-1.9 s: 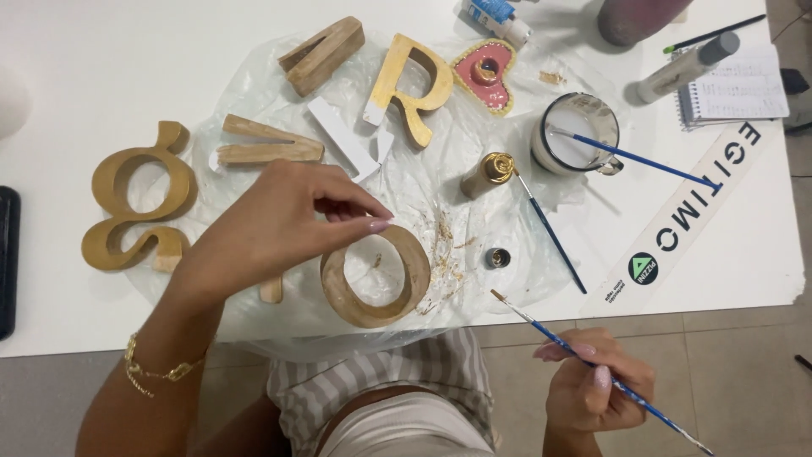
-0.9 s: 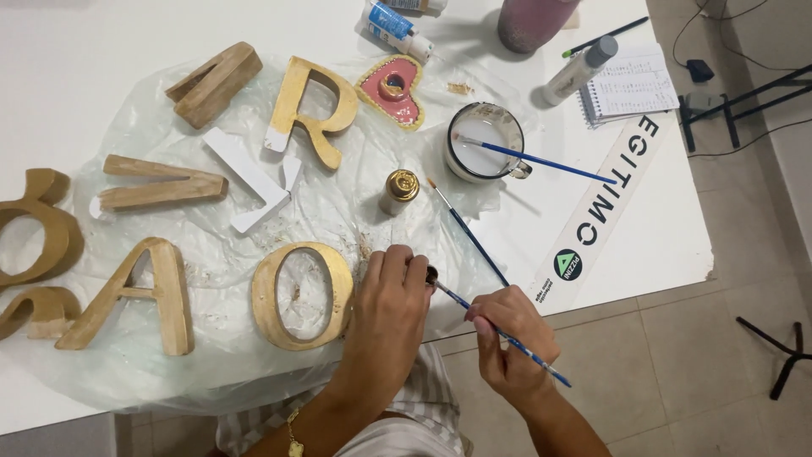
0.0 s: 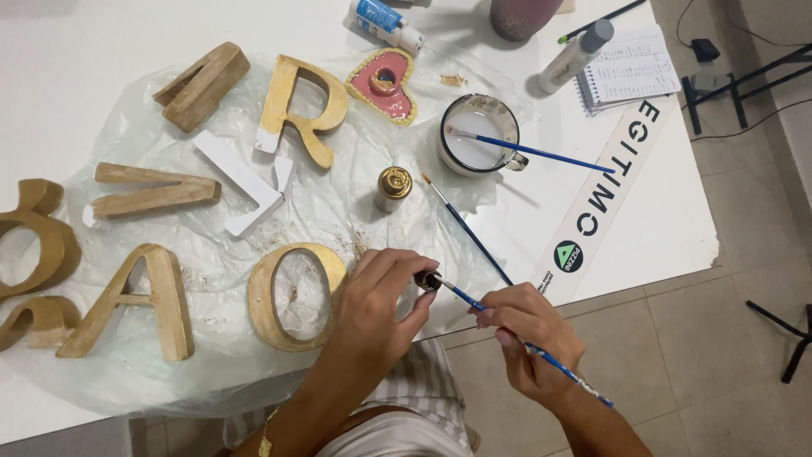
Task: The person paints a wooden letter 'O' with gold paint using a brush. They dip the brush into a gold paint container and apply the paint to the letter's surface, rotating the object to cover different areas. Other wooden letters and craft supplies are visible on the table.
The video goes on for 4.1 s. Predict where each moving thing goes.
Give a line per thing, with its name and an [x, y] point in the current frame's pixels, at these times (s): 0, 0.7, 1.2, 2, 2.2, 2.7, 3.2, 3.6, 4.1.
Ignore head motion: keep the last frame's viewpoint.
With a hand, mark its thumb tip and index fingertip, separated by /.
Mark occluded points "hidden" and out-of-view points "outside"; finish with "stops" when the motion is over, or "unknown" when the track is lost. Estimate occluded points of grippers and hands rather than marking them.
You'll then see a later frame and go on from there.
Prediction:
wooden letter O, painted gold: [298, 296] [298, 296] [298, 296] [298, 296] [298, 296] [298, 296] [284, 301] [271, 305] [266, 326]
blue paintbrush with paint-flecked handle: [520, 340] [531, 355] [526, 371] [566, 355] [560, 355] [483, 324] [468, 334] [455, 340] [383, 394]
small dark paint bottle cap: [428, 279] [424, 288] [423, 291] [342, 211] [356, 206] stops
left hand: [431, 292]/[435, 265] [431, 302]/[434, 276] [432, 308]/[427, 279] [341, 230]/[337, 203] [351, 223]/[347, 187] [304, 380]/[200, 307] [330, 347]/[219, 275] [326, 349]/[220, 282] [294, 342]/[177, 427]
right hand: [501, 326]/[486, 321] [513, 344]/[499, 334] [504, 356]/[490, 343] [574, 358]/[556, 342] [572, 366]/[553, 344] [502, 366]/[489, 348] [488, 371]/[473, 353] [478, 375]/[459, 357] [403, 404]/[384, 397]

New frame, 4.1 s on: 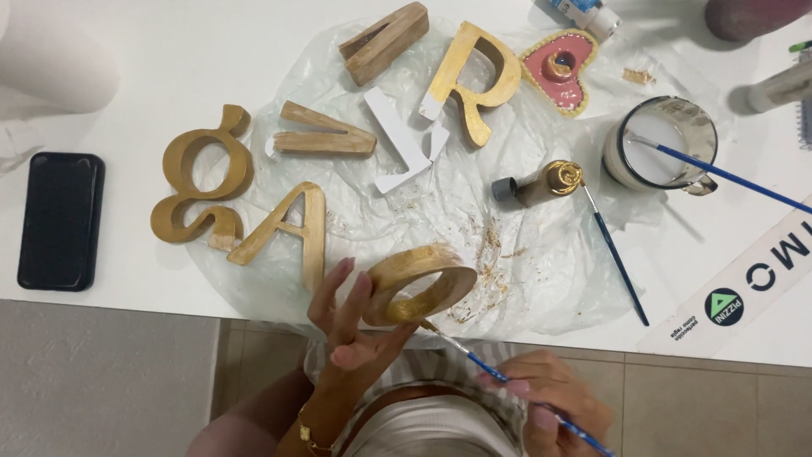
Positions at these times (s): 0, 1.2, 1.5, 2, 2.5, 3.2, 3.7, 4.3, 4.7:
wooden letter O, painted gold: [419, 286] [444, 246] [438, 258] [444, 257] [452, 262] stops
blue paintbrush with paint-flecked handle: [514, 386] [536, 342] [535, 339] [533, 339] [559, 353] [548, 343] stops
left hand: [418, 306]/[338, 352] [437, 330]/[437, 271] [420, 318]/[401, 276] [411, 304]/[400, 281] [416, 303]/[408, 288] stops
right hand: [537, 403]/[512, 389] [523, 333]/[509, 316] [522, 330]/[513, 318] [522, 329]/[511, 317] [547, 341]/[530, 328] [539, 335]/[525, 316] [533, 333]/[520, 323] [504, 313]/[497, 299] [504, 308]/[495, 308]

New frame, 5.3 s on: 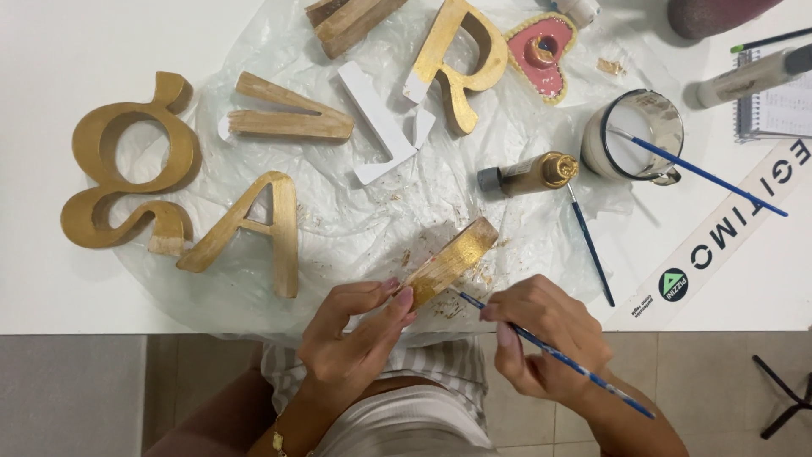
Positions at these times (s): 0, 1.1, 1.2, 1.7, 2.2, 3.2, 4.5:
blue paintbrush with paint-flecked handle: [548, 350] [549, 318] [555, 309] [556, 296] [536, 357] [505, 375] [569, 356]
right hand: [503, 318]/[490, 314] [500, 305]/[486, 302] [510, 298]/[496, 299] [514, 291]/[499, 290] [501, 311]/[493, 315] [476, 334]/[477, 323] [527, 314]/[524, 308]

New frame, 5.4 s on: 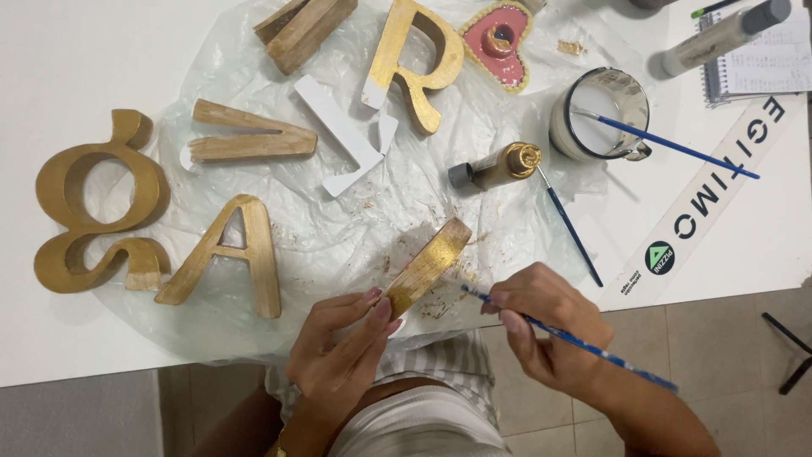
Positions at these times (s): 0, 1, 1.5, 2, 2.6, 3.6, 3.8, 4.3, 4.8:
blue paintbrush with paint-flecked handle: [561, 335] [485, 363] [464, 364] [457, 368] [472, 376] [531, 266] [569, 285] [529, 262] [585, 312]
right hand: [508, 313]/[499, 305] [468, 322]/[463, 322] [458, 320]/[448, 332] [448, 317]/[440, 329] [446, 355]/[442, 321] [499, 269]/[473, 272] [520, 285]/[493, 279] [493, 266]/[463, 269] [524, 290]/[500, 284]

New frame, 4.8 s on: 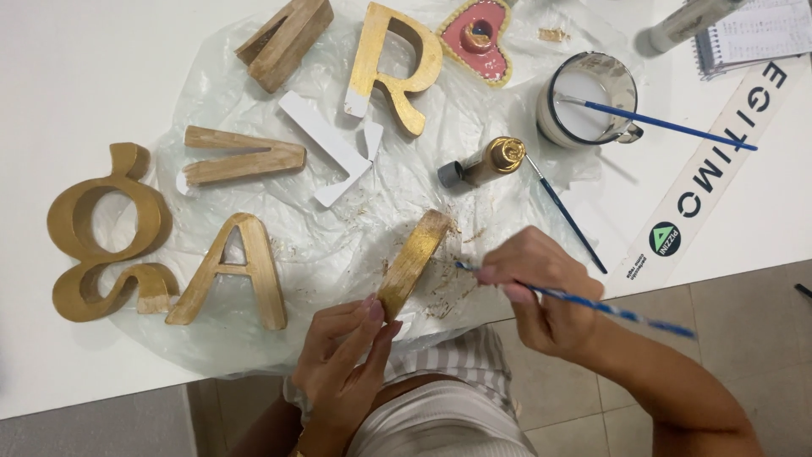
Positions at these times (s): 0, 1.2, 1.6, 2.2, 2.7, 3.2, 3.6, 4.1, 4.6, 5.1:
wooden letter O, painted gold: [412, 264] [382, 279] [388, 273] [355, 292] hidden hidden hidden hidden hidden hidden
blue paintbrush with paint-flecked handle: [571, 298] [541, 334] [539, 379] [542, 373] [515, 357] [479, 367] [464, 359] [484, 376] [478, 377] [474, 381]
left hand: [391, 319]/[379, 309] [339, 329]/[311, 306] [339, 323]/[315, 305] [330, 347]/[307, 318] [318, 306]/[360, 346] [339, 294]/[358, 325] [316, 303]/[358, 324] [332, 319]/[374, 329] [343, 327]/[384, 329] [347, 309]/[380, 328]
right hand: [509, 281]/[487, 277] [508, 331]/[494, 323] [477, 354]/[464, 349] [514, 343]/[501, 333] [496, 342]/[485, 334] [455, 342]/[433, 335] [439, 337]/[417, 325] [460, 347]/[436, 331] [456, 343]/[431, 326] [448, 342]/[424, 328]

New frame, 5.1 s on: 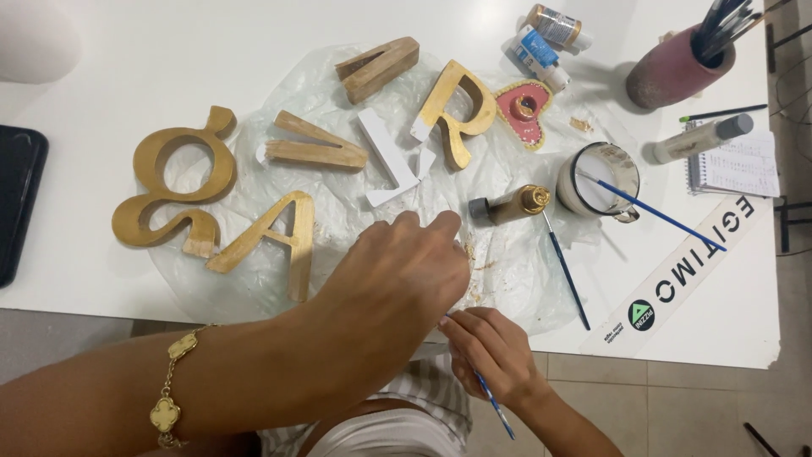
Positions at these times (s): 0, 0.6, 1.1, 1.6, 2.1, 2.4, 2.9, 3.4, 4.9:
blue paintbrush with paint-flecked handle: [481, 378] [516, 337] [510, 328] [511, 331] [502, 357] [489, 358] [475, 384] [489, 375] [706, 269]
left hand: [393, 285]/[423, 304] [378, 282]/[422, 292] [384, 281]/[423, 293] [394, 278]/[427, 292] [395, 281]/[432, 289] [382, 284]/[426, 290] [371, 287]/[419, 300] [375, 291]/[422, 298] [497, 254]/[506, 188]
right hand: [464, 341]/[446, 323] [483, 317]/[478, 312] [485, 309]/[473, 302] [487, 308]/[476, 307] [470, 326]/[466, 318] [458, 321]/[453, 313] [447, 333]/[451, 318] [457, 322]/[458, 316] [699, 256]/[686, 253]

